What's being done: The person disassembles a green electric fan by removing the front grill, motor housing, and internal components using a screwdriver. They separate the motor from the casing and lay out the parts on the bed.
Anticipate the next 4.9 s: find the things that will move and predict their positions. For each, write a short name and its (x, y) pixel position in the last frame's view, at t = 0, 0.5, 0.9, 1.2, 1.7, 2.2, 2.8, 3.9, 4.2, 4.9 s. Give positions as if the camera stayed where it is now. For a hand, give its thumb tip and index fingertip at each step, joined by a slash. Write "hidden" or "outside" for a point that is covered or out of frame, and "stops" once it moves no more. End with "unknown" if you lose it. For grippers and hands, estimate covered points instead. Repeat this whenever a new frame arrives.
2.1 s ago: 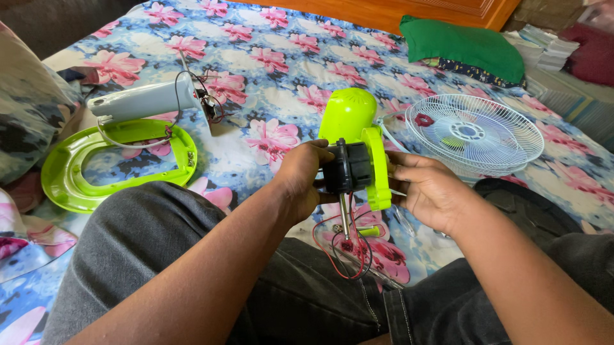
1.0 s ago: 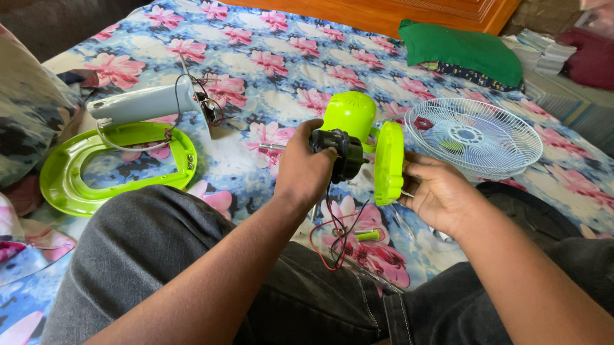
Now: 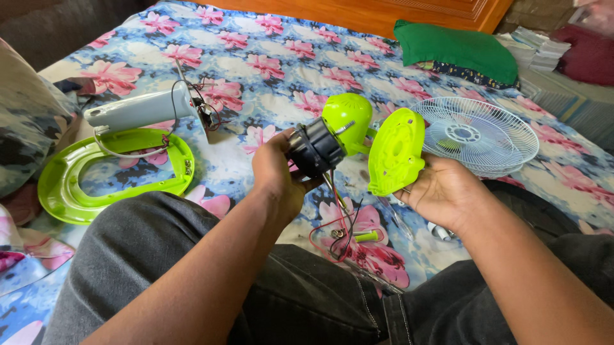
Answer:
black fan motor with shaft and wires: (315, 148) (309, 141) (350, 157) (363, 171) (349, 154) (353, 168) (351, 170) (322, 176) (340, 208) (343, 213)
green motor mounting plate: (396, 151) (394, 152) (409, 170) (414, 167) (408, 166) (427, 153) (448, 123) (357, 156) (355, 169) (356, 167)
left hand: (290, 133)/(301, 131) (281, 118)/(317, 120) (320, 134)/(352, 148) (332, 148)/(366, 158) (311, 142)/(359, 154) (343, 138)/(357, 163) (332, 132)/(352, 150) (307, 153)/(359, 158) (323, 148)/(369, 148) (322, 147)/(368, 153)
right hand: (416, 149)/(399, 146) (416, 149)/(396, 149) (403, 181)/(394, 178) (408, 176)/(400, 173) (409, 174)/(405, 177) (433, 164)/(423, 166) (459, 129)/(445, 134) (367, 157)/(377, 152) (364, 168)/(379, 161) (363, 168)/(377, 156)

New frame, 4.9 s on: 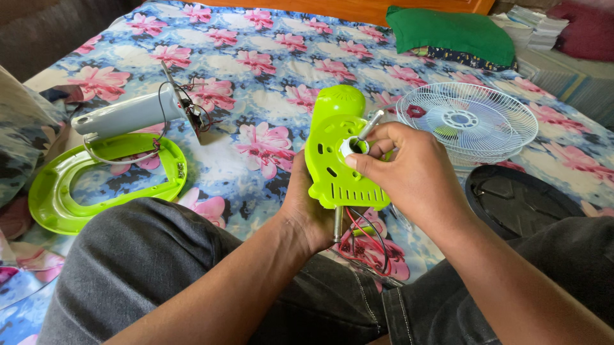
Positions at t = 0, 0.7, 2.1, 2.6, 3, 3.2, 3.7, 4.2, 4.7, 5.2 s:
black fan motor with shaft and wires: (336, 209) (340, 199) (324, 144) (318, 139) (317, 176) (316, 186) (320, 190) (301, 184) (252, 161) (264, 171)
green motor mounting plate: (345, 161) (350, 145) (358, 134) (348, 143) (345, 153) (348, 158) (350, 171) (321, 149) (262, 123) (280, 133)
left hand: (310, 143)/(358, 146) (326, 131)/(351, 130) (305, 122)/(320, 119) (302, 124)/(313, 118) (316, 146)/(347, 137) (315, 156)/(345, 147) (324, 169)/(349, 161) (290, 155)/(314, 142) (236, 133)/(259, 113) (250, 141)/(275, 128)
right hand: (352, 162)/(367, 149) (360, 151)/(372, 132) (376, 143)/(384, 121) (363, 150)/(373, 126) (354, 155)/(370, 142) (356, 159)/(371, 146) (362, 170)/(364, 156) (415, 153)/(407, 146) (358, 178)/(355, 166) (347, 179)/(351, 178)

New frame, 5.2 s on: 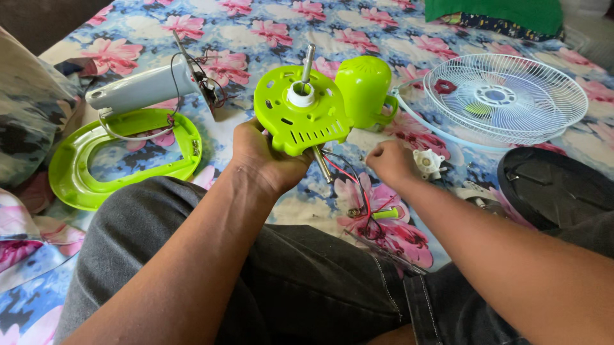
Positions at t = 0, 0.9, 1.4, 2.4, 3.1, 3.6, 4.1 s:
black fan motor with shaft and wires: (283, 149) (344, 182) (346, 178) (359, 182) (355, 183) (357, 180) (360, 184)
green motor mounting plate: (300, 107) (384, 163) (387, 169) (400, 163) (395, 163) (398, 163) (397, 159)
small metal screw: (374, 153) (394, 128) (396, 140) hidden hidden hidden hidden
left hand: (268, 116)/(295, 102) (352, 145)/(385, 143) (354, 148)/(383, 145) (358, 126)/(385, 146) (352, 124)/(390, 142) (361, 117)/(401, 139) (383, 146)/(393, 153)
right hand: (369, 158)/(373, 157) (397, 133)/(397, 129) (401, 143)/(402, 134) (399, 128)/(397, 125) (396, 134)/(393, 127) (399, 137)/(400, 129) (404, 130)/(406, 124)

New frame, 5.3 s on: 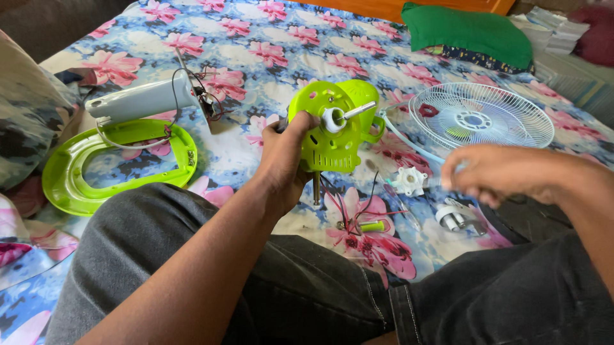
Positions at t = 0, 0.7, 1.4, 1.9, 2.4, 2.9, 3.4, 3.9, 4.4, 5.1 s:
black fan motor with shaft and wires: (291, 129) (299, 128) (296, 124) (297, 126) (300, 123) (309, 104) (303, 87) (300, 85) (298, 103) (298, 121)
green motor mounting plate: (326, 127) (335, 137) (332, 137) (333, 137) (332, 138) (339, 120) (337, 115) (335, 124) (336, 131) (334, 139)
clear-handled screwdriver: (446, 180) (408, 121) (404, 124) (405, 123) (405, 126) (394, 132) (391, 119) (385, 131) (384, 138) (388, 155)
small metal screw: (332, 99) (346, 113) (345, 113) (345, 113) (346, 115) hidden hidden hidden hidden hidden
left hand: (314, 120)/(293, 123) (328, 132)/(297, 125) (327, 128)/(292, 119) (327, 129)/(297, 126) (332, 129)/(293, 116) (353, 126)/(293, 81) (321, 99)/(282, 62) (331, 100)/(287, 59) (322, 99)/(282, 87) (319, 108)/(284, 107)
right hand: (449, 189)/(447, 184) (415, 136)/(412, 124) (409, 138)/(408, 126) (411, 140)/(406, 128) (411, 139)/(408, 123) (402, 145)/(393, 134) (408, 139)/(397, 122) (404, 140)/(394, 133) (401, 141)/(392, 139) (395, 145)/(388, 149)

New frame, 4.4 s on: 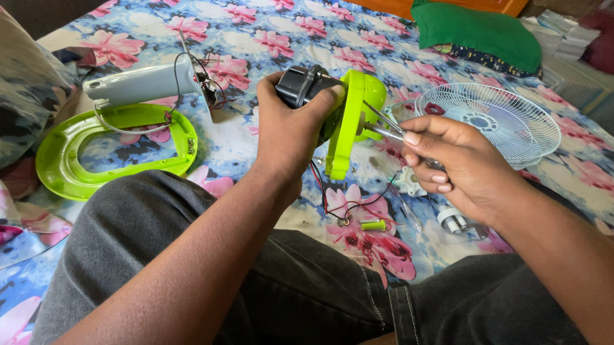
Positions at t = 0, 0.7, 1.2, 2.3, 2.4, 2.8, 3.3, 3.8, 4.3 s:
black fan motor with shaft and wires: (309, 93) (307, 112) (310, 127) (316, 167) (317, 169) (320, 170) (320, 173) (337, 193) (344, 188)
green motor mounting plate: (346, 125) (343, 133) (340, 142) (345, 156) (345, 157) (348, 164) (351, 167) (370, 188) (382, 189)
clear-handled screwdriver: (403, 133) (406, 152) (403, 157) (408, 154) (415, 161) (424, 166) (428, 175) (450, 183) (441, 132)
small metal screw: hidden hidden hidden (360, 130) (360, 132) (367, 138) (366, 142) (381, 161) (384, 160)
left hand: (335, 90)/(292, 76) (330, 99)/(292, 97) (323, 111)/(300, 115) (335, 109)/(351, 131) (338, 107)/(352, 130) (341, 114)/(353, 134) (344, 118)/(357, 137) (349, 158)/(376, 173) (361, 152)/(368, 164)
right hand: (413, 139)/(404, 136) (406, 143)/(398, 146) (402, 146)/(397, 153) (404, 152)/(402, 164) (409, 147)/(400, 167) (415, 147)/(404, 163) (411, 150)/(396, 170) (415, 162)/(407, 181) (420, 148)/(416, 141)

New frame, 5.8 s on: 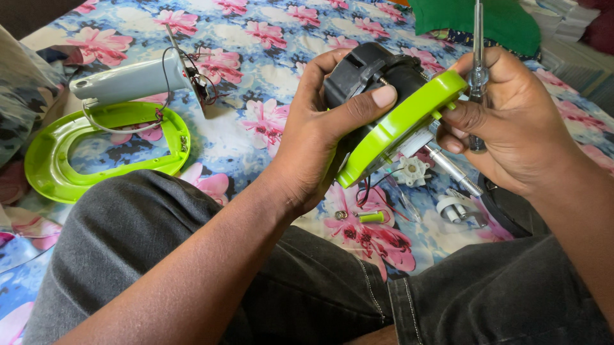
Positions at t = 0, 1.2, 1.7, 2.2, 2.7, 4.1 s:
black fan motor with shaft and wires: (369, 81) (365, 89) (362, 91) (366, 88) (369, 86) (334, 136)
green motor mounting plate: (403, 127) (403, 126) (400, 128) (401, 129) (402, 127) (380, 145)
clear-handled screwdriver: (478, 75) (477, 76) (472, 81) (473, 82) (476, 81) (428, 108)
left hand: (383, 93)/(359, 57) (380, 97)/(362, 76) (376, 89)/(359, 79) (381, 92)/(362, 75) (384, 88)/(364, 67) (376, 152)/(336, 119)
right hand: (453, 109)/(455, 76) (459, 105)/(459, 81) (455, 108)/(452, 79) (455, 107)/(454, 78) (459, 105)/(455, 78) (412, 122)/(411, 117)

